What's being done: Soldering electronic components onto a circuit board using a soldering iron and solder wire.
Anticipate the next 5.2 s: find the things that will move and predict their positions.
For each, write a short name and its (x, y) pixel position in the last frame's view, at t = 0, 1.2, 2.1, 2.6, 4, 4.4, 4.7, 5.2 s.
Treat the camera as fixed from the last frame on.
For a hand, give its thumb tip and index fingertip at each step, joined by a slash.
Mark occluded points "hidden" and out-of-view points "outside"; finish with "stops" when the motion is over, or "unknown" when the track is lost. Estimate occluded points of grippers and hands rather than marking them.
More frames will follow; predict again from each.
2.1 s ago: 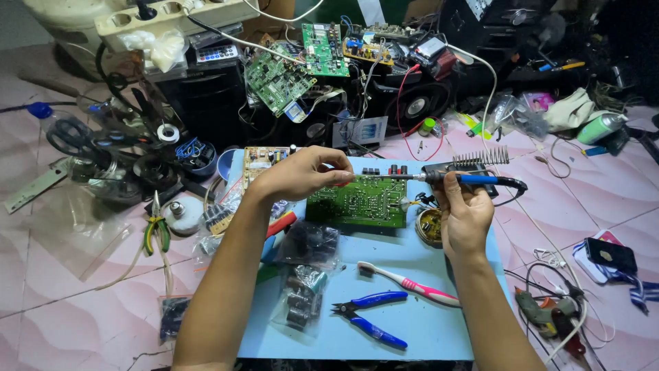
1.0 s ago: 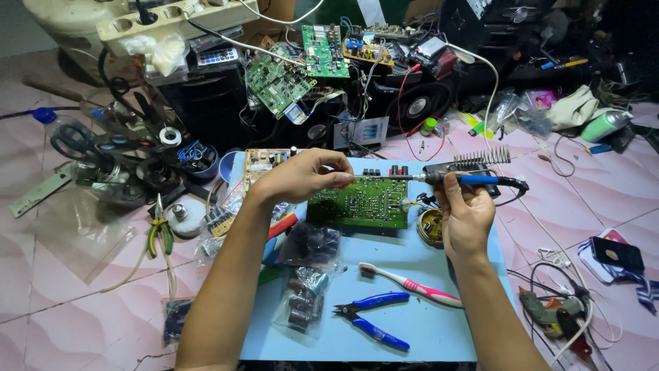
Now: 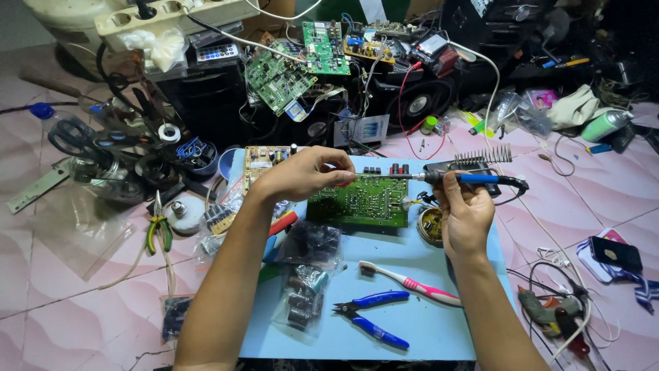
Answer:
left hand: (352, 177)/(354, 179) (353, 178)/(356, 179) (347, 173)/(347, 174) (335, 161)/(336, 164) (337, 166)/(338, 169) stops
right hand: (452, 174)/(455, 175) (450, 174)/(454, 175) (453, 174)/(458, 174) (444, 173)/(454, 175) (434, 175)/(447, 175) stops

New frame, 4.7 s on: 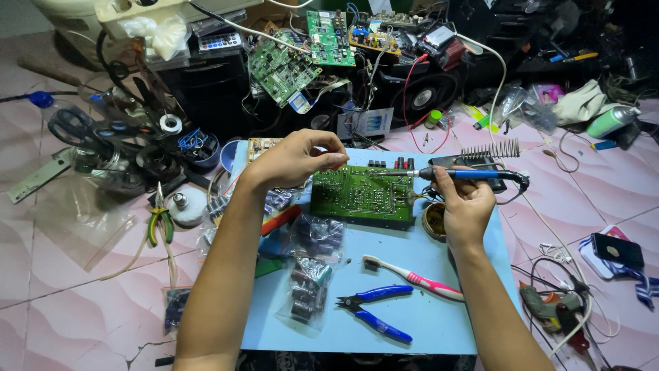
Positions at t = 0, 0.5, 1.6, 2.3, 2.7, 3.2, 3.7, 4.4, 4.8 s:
blue-handled soldering iron: (450, 173) (451, 174) (449, 174) (464, 170) (450, 173) (450, 174) (453, 173) (461, 168) (460, 169)
red spool of solder wire: (334, 162) (333, 161) (331, 162) (330, 153) (327, 138) (325, 138) (325, 138) (332, 149) (341, 152)
left hand: (344, 158)/(345, 161) (345, 158)/(346, 161) (343, 159)/(345, 161) (344, 148)/(347, 151) (332, 126)/(338, 127) (331, 125)/(336, 127) (330, 122)/(336, 126) (353, 154)/(358, 144) (348, 145)/(354, 134)
right hand: (439, 168)/(452, 168) (441, 168)/(453, 168) (440, 168)/(451, 168) (463, 165)/(472, 166) (441, 168)/(452, 168) (442, 168)/(453, 168) (443, 167)/(454, 167) (462, 167)/(463, 165) (461, 166)/(463, 166)

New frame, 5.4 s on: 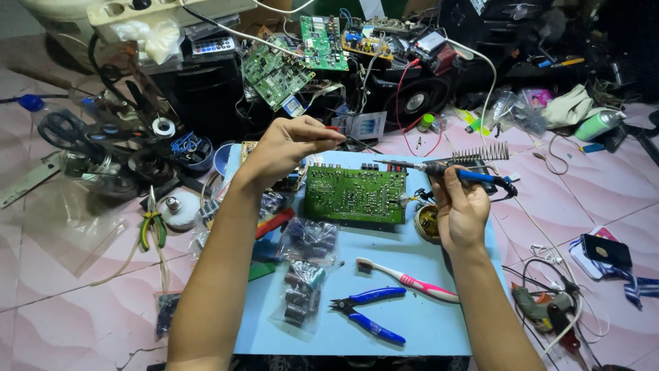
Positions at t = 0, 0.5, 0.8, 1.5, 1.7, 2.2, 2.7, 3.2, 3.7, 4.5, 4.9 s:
red spool of solder wire: (329, 136) (334, 154) (333, 161) (326, 161) (330, 163) stops
left hand: (337, 147)/(340, 133) (347, 150)/(348, 135) (341, 160)/(348, 149) (341, 153)/(344, 150) (345, 156)/(348, 155) (345, 150)/(351, 146) (347, 160)/(351, 154) stops

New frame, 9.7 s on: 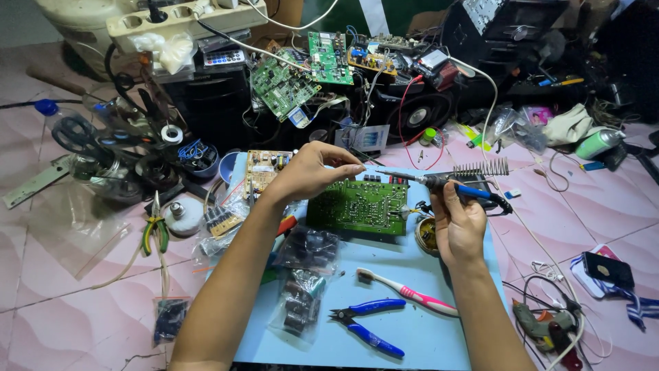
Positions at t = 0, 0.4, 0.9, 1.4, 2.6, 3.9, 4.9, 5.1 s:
blue-handled soldering iron: (451, 185) (451, 186) (450, 186) (450, 187) (450, 186) (478, 185) (457, 184) (454, 188)
red spool of solder wire: (339, 172) (340, 172) (339, 172) (339, 172) (340, 174) (329, 164) (339, 147) (337, 148)
left hand: (358, 170)/(365, 166) (358, 171)/(365, 168) (358, 172)/(364, 167) (358, 171)/(364, 167) (362, 173)/(366, 171) (345, 175)/(350, 160) (338, 157)/(341, 144) (339, 160)/(338, 148)
right hand: (452, 183)/(450, 183) (450, 184)/(449, 183) (449, 185)/(448, 183) (450, 184)/(448, 182) (449, 185)/(447, 183) (482, 178)/(473, 187) (450, 184)/(455, 181) (448, 183)/(450, 184)

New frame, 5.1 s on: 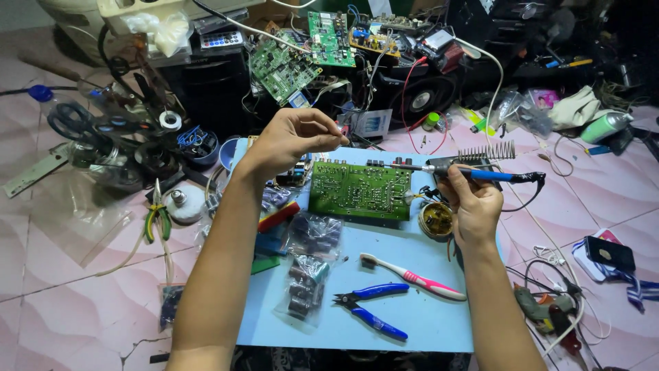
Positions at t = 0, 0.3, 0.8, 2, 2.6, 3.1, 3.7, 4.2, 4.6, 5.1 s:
red spool of solder wire: (341, 131) (337, 128) (320, 103) (320, 105) (321, 103) (321, 105) (323, 105) (322, 107) (322, 105) (325, 111)
left hand: (342, 143)/(341, 131) (340, 138)/(338, 127) (328, 113)/(321, 105) (329, 112)/(322, 105) (328, 113)/(322, 105) (328, 113)/(322, 106) (331, 115)/(324, 106) (331, 114)/(325, 106) (329, 115)/(324, 106) (331, 121)/(327, 109)

